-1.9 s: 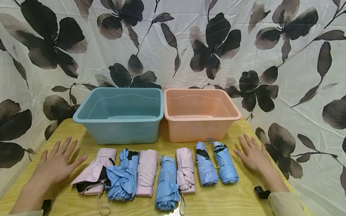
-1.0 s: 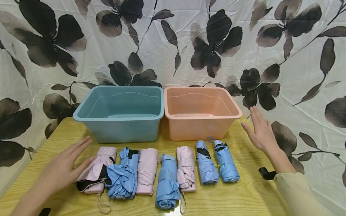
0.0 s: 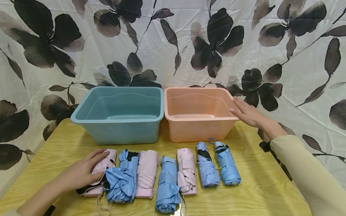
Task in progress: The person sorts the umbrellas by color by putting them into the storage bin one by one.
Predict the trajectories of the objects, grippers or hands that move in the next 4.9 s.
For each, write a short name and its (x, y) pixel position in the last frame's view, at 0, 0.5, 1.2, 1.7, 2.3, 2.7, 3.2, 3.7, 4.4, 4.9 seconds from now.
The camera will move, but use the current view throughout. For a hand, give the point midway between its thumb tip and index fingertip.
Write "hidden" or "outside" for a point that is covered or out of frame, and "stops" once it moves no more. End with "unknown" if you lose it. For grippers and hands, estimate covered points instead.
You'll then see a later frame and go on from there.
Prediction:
pink folded umbrella with black lining: (98, 172) (100, 173) (97, 172) (87, 162) (81, 122) (106, 93) (137, 96) (152, 105) (152, 113) (152, 115)
left hand: (106, 162) (107, 162) (101, 158) (84, 148) (71, 110) (94, 83) (130, 86) (150, 102) (149, 113) (149, 115)

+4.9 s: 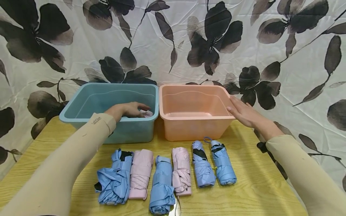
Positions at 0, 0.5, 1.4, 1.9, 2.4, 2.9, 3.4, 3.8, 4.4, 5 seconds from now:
loosely folded blue umbrella with black lining: (116, 178) (116, 178) (116, 178) (116, 178) (117, 178) (119, 179) (117, 180) (116, 176) (122, 146) (162, 96)
left hand: (144, 113) (139, 108) (116, 129) (121, 153) (127, 162) (131, 163) (128, 162) (124, 160) (119, 132) (157, 85)

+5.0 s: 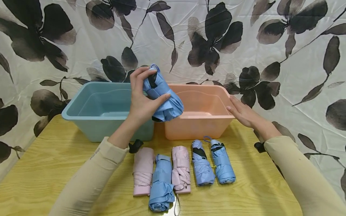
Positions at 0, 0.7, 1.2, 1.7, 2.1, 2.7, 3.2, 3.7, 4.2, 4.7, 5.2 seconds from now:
loosely folded blue umbrella with black lining: (162, 94) (181, 98) (182, 104) (184, 108) (183, 109) (179, 112) stops
left hand: (158, 84) (181, 87) (184, 99) (185, 108) (184, 108) (184, 108) (184, 99) (169, 104) (145, 134) (135, 151) (141, 156)

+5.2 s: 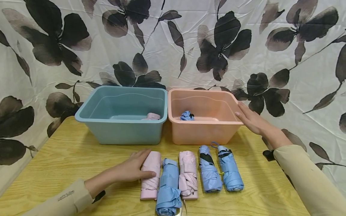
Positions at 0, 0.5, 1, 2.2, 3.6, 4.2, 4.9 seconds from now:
pink folded umbrella: (151, 175) (152, 177) (150, 177) (138, 125) (141, 105) (141, 111) (141, 114)
left hand: (149, 159) (152, 162) (151, 160) (130, 114) (138, 98) (138, 109) (137, 113)

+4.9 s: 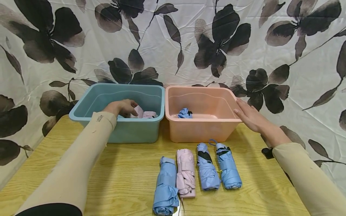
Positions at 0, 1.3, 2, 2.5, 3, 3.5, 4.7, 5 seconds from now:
blue rolled umbrella: (167, 186) (167, 186) (167, 186) (167, 186) (167, 187) (165, 188) (177, 138) (181, 107)
left hand: (134, 111) (138, 92) (154, 132) (166, 182) (164, 204) (163, 205) (170, 122) (170, 88)

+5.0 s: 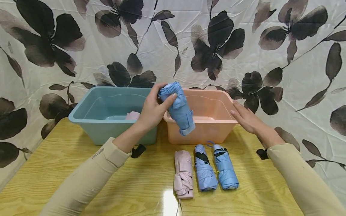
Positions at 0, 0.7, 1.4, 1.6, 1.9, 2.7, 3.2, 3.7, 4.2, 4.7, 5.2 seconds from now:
blue rolled umbrella: (178, 108) (188, 100) (192, 106) (193, 107) (197, 111) (197, 116) stops
left hand: (168, 90) (184, 83) (188, 94) (189, 95) (193, 103) (192, 110) (195, 102) (191, 109) (185, 142) (182, 163) (186, 164)

